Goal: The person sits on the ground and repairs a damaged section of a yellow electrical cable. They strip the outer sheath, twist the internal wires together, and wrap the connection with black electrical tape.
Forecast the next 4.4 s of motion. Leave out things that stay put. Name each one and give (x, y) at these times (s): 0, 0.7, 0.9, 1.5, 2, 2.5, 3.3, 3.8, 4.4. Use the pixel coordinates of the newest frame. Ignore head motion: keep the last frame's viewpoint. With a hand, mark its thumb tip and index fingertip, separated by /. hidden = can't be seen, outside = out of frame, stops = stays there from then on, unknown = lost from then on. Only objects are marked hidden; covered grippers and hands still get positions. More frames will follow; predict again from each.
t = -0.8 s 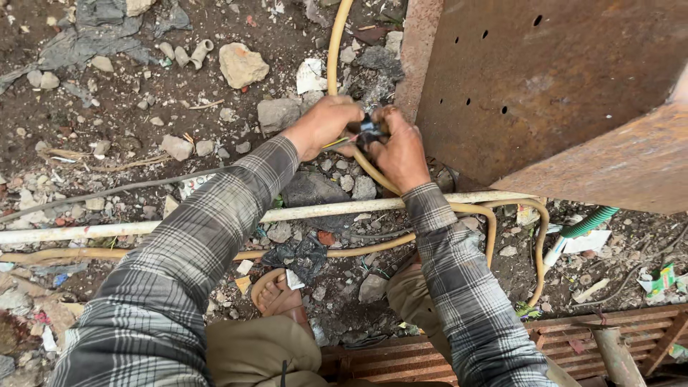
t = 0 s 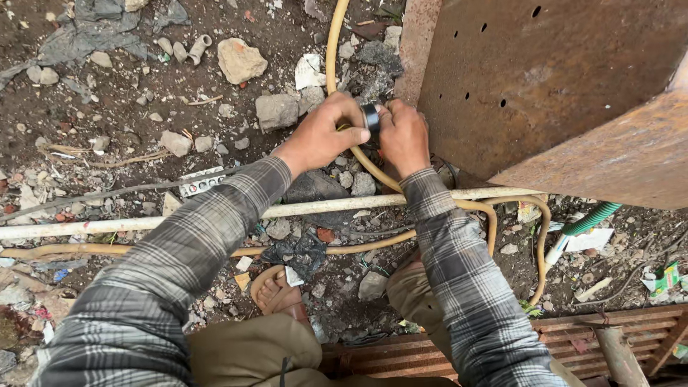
roll of black electrical tape: (370, 117) (367, 128) (366, 129) (367, 134) (355, 109) (375, 135) (373, 121) (363, 92) (407, 117)
thin grey cable with spliced wires: (342, 129) (348, 129) (348, 132) (334, 144) (336, 138) (342, 134) (353, 122) (342, 116) (347, 117)
left hand: (372, 135)/(359, 127) (355, 138)/(357, 115) (355, 144)/(354, 118) (365, 125)/(376, 114) (362, 120)/(359, 111) (371, 124)/(370, 122) (362, 130)/(355, 110) (359, 110)/(344, 101) (370, 120)/(363, 105)
right hand: (384, 109)/(386, 114) (364, 142)/(373, 113) (363, 148)/(367, 112) (369, 150)/(374, 127) (364, 129)/(369, 133) (379, 106)/(384, 124) (371, 128)/(376, 105) (388, 67)/(395, 51) (386, 113)/(392, 103)

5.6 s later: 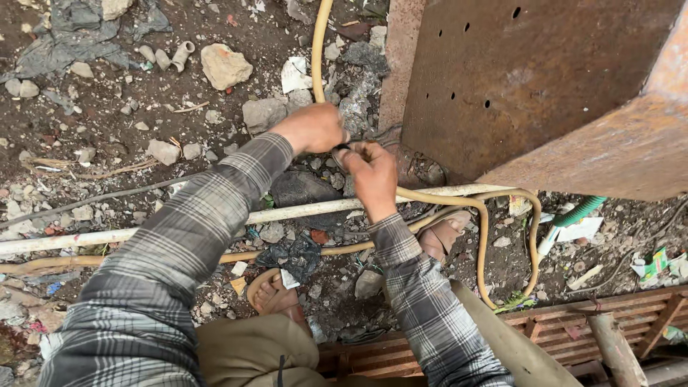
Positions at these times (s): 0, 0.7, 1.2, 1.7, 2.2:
roll of black electrical tape: (346, 154) (303, 166) (343, 237) outside hidden
thin grey cable with spliced wires: (331, 148) (335, 136) (280, 134) (280, 134) hidden
left hand: (350, 136)/(334, 139) (335, 135)/(330, 128) (313, 168)/(308, 134) outside outside
right hand: (344, 154)/(348, 158) (297, 174)/(299, 160) (357, 243)/(344, 237) outside unknown

